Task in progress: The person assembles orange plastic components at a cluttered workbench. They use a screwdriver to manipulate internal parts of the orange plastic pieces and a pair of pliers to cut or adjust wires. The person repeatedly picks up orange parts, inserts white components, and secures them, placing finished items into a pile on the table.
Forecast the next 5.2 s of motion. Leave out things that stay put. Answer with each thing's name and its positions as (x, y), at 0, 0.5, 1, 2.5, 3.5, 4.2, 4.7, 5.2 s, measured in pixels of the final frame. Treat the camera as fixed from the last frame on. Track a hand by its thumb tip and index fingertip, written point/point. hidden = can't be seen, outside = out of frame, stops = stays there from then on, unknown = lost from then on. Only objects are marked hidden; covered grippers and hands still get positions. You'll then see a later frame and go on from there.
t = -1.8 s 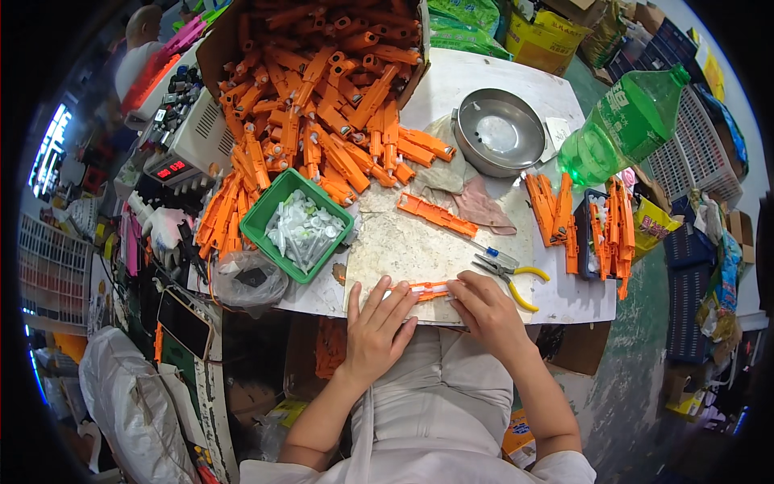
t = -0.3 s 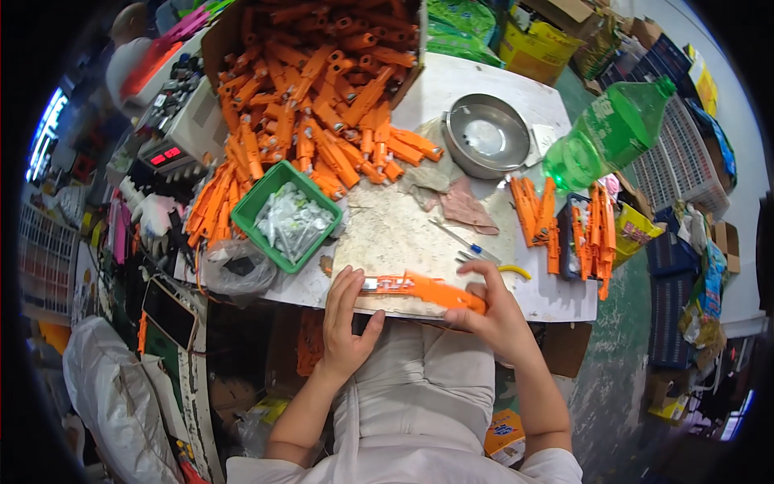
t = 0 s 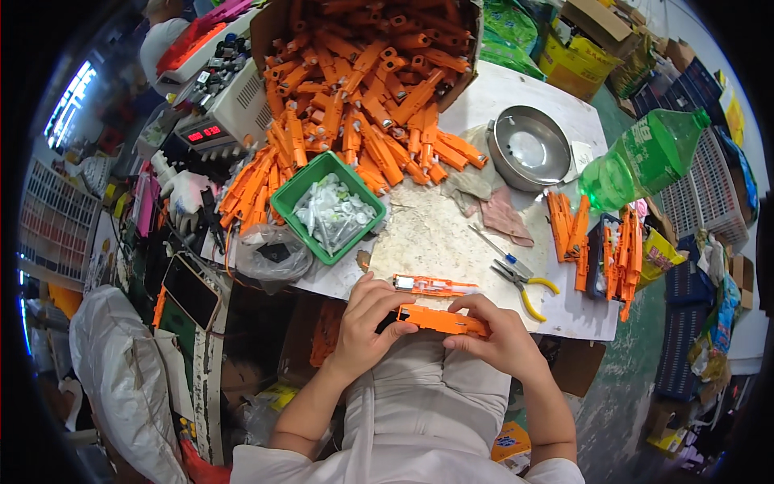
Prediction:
orange plastic cover shell: (443, 321) (430, 285) (431, 287) (437, 293) (464, 313) (520, 366) (501, 372) (456, 317)
orange shell with white internal parts: (433, 286) (428, 291) (430, 292) (437, 297) (467, 319) (521, 370) (503, 375) (458, 321)
left hand: (420, 332)/(409, 297) (404, 299)/(394, 268) (406, 294)/(407, 277) (407, 305)/(407, 287) (440, 324)/(436, 304) (496, 383)/(499, 363) (491, 388)/(500, 364) (452, 339)/(470, 313)
right hand: (447, 342)/(458, 311) (445, 303)/(451, 278) (443, 304)/(447, 279) (467, 294)/(484, 289) (482, 327)/(488, 308) (544, 368)/(523, 355) (529, 342)/(504, 340) (556, 348)/(542, 345)

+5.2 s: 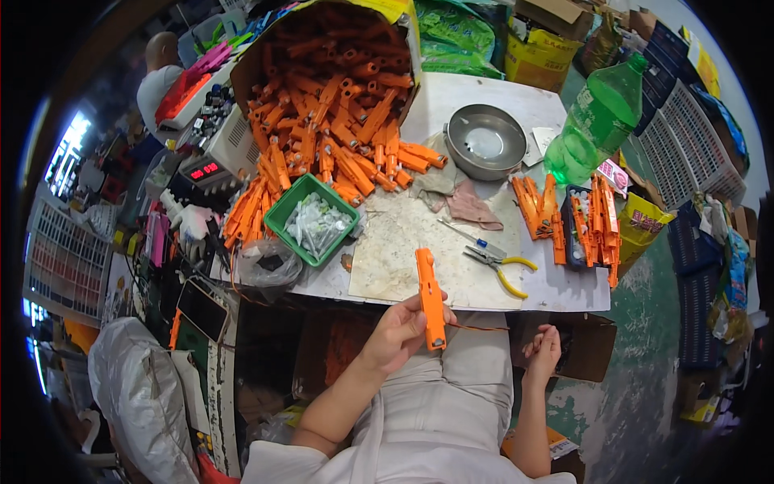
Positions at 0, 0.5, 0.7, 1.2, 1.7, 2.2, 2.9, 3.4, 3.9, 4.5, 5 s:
orange plastic cover shell: (431, 299) (398, 271) (400, 274) (362, 279) (376, 277) (433, 299) (438, 261) (500, 193) stops
orange shell with white internal parts: (432, 301) (398, 273) (400, 276) (362, 281) (374, 279) (432, 302) (437, 263) (499, 195) stops
yellow test plug with twisted wire: hidden hidden hidden hidden (611, 364) (467, 344) (463, 309) (507, 234) stops
left hand: (427, 318)/(446, 296) (392, 282)/(388, 261) (396, 284)/(391, 265) (378, 294)/(373, 277) (386, 293)/(381, 267) (444, 319)/(436, 287) (448, 276)/(434, 249) (425, 256)/(415, 236) (427, 259)/(426, 245) (429, 259)/(432, 251) (432, 257)/(437, 250)
right hand: (552, 328)/(539, 328) (520, 306)/(523, 308) (518, 311)/(516, 312) (520, 326)/(517, 321) (622, 350)/(620, 340) (434, 352)/(465, 332) (441, 302)/(461, 297) (493, 222)/(509, 234) stops

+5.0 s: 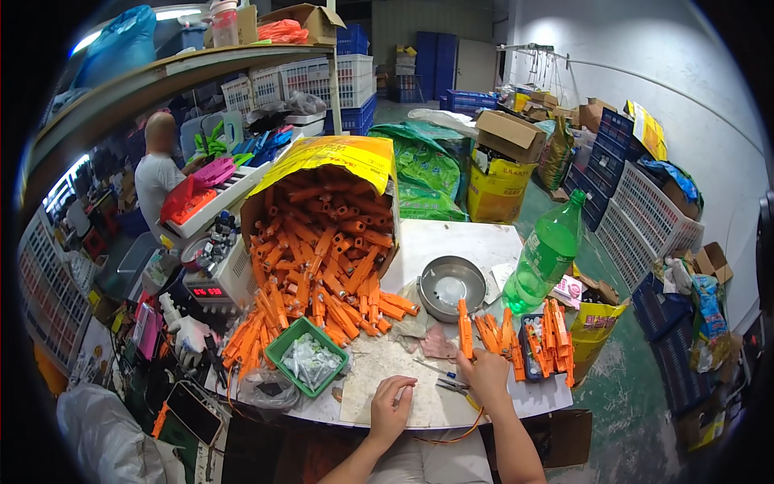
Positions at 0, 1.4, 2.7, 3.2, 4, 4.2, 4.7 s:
assembled orange plastic device: hidden hidden (420, 390) (411, 395) (467, 325) stops
yellow test plug with twisted wire: (472, 361) (474, 438) (445, 432) (438, 432) (474, 358) (471, 363) (471, 363)
left hand: (409, 389)/(413, 383) (370, 303)/(369, 303) (414, 395)/(419, 398) (429, 408)/(412, 371) (410, 389)/(397, 366) (407, 389)/(401, 371) (410, 391)/(412, 378)
right hand: (459, 354)/(472, 362) (452, 432)/(451, 443) (419, 429)/(435, 422) (419, 428)/(439, 423) (460, 352)/(473, 358) stops

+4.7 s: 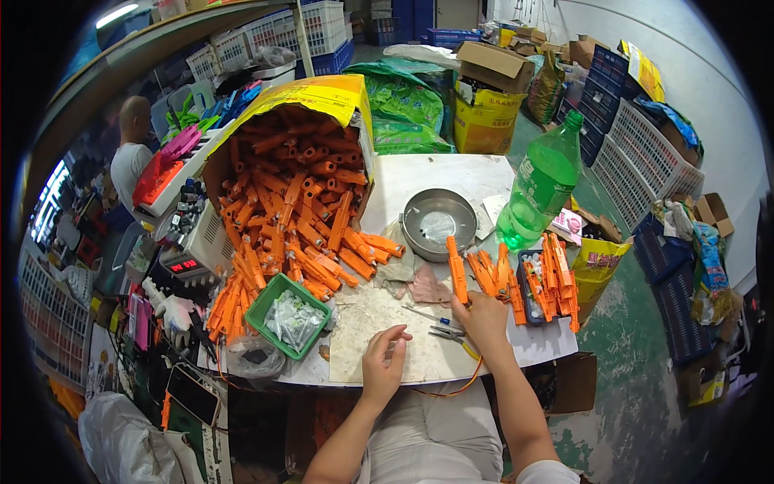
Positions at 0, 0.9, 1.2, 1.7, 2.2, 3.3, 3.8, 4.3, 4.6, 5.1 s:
assembled orange plastic device: (457, 270) (411, 258) (382, 296) (361, 300) (373, 347) (393, 340) (360, 321) (391, 373) (400, 385) (359, 356)
yellow-handled pliers: (460, 335) (460, 335) (460, 335) (460, 335) (462, 336) (428, 372) (434, 359) (464, 337) (445, 360) (440, 342)
yellow test plug with twisted wire: (468, 306) (426, 287) (398, 335) (443, 363) (491, 389) hidden hidden hidden hidden hidden
left hand: (403, 341)/(404, 327) (396, 335)/(395, 320) (386, 297)/(382, 283) (369, 307)/(366, 287) (372, 328)/(380, 325) (399, 342)/(395, 335) (351, 319)/(359, 316) (375, 337)/(393, 342) (388, 348)/(405, 357) (369, 353)/(365, 345)
right hand: (453, 298)/(468, 306) (409, 283)/(419, 298) (392, 339)/(405, 321) (552, 383)/(555, 379) (469, 343)/(472, 335) (428, 377)/(435, 393) (438, 367)/(450, 387) (465, 347)/(474, 342) (452, 369)/(462, 365) (451, 350)/(456, 342)

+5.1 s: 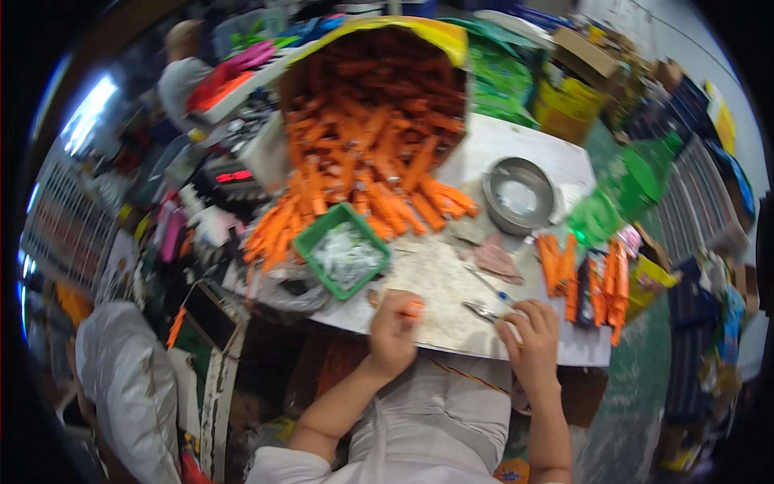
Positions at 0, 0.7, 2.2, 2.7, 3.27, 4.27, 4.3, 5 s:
assembled orange plastic device: (412, 311) (417, 340) (408, 378) (423, 381) hidden (425, 381) stops
left hand: (424, 311)/(421, 301) (413, 346)/(409, 330) (391, 345)/(415, 344) (406, 341)/(427, 342) unknown
right hand: (501, 327)/(509, 320) (389, 297)/(386, 283) (418, 357)/(422, 343) (498, 308)/(499, 300) (486, 301)/(485, 292) (480, 297)/(485, 292) (479, 300)/(483, 295) (443, 358)/(440, 349)

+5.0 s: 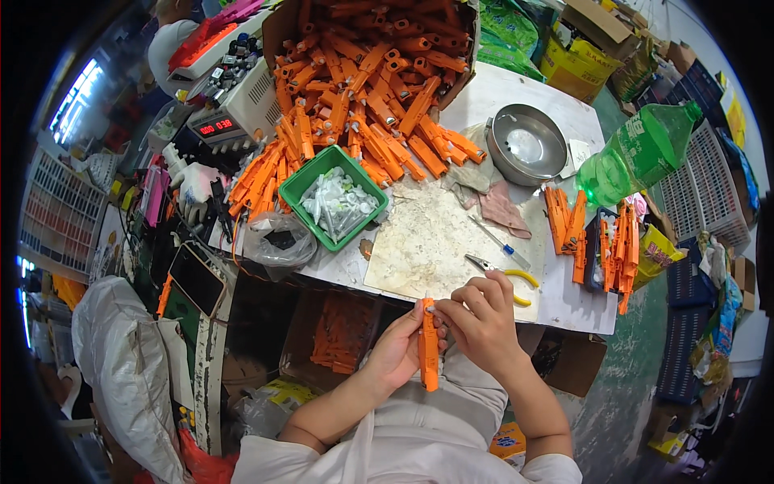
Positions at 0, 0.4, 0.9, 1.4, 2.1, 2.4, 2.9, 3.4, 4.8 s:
assembled orange plastic device: (429, 345) (428, 347) (423, 360) (432, 318) (438, 330) (435, 327) (414, 330) (414, 320) (407, 336)
yellow-handled pliers: (496, 273) (496, 273) (496, 273) (496, 273) (496, 273) (496, 273) (501, 273) (474, 320) (502, 267)
left hand: (413, 301)/(436, 309) (416, 304)/(436, 314) (431, 312)/(442, 331) (437, 324)/(435, 314) (445, 333)/(438, 329) (440, 329)/(435, 326) (413, 303)/(425, 309) (411, 296)/(423, 296) (390, 303)/(417, 308)
right hand: (445, 316)/(442, 306) (445, 326)/(442, 312) (444, 340)/(440, 330) (440, 334)/(435, 335) (433, 348)/(438, 341) (432, 349)/(436, 342) (497, 288)/(512, 286) (479, 332)/(467, 354) (653, 372)/(633, 328)

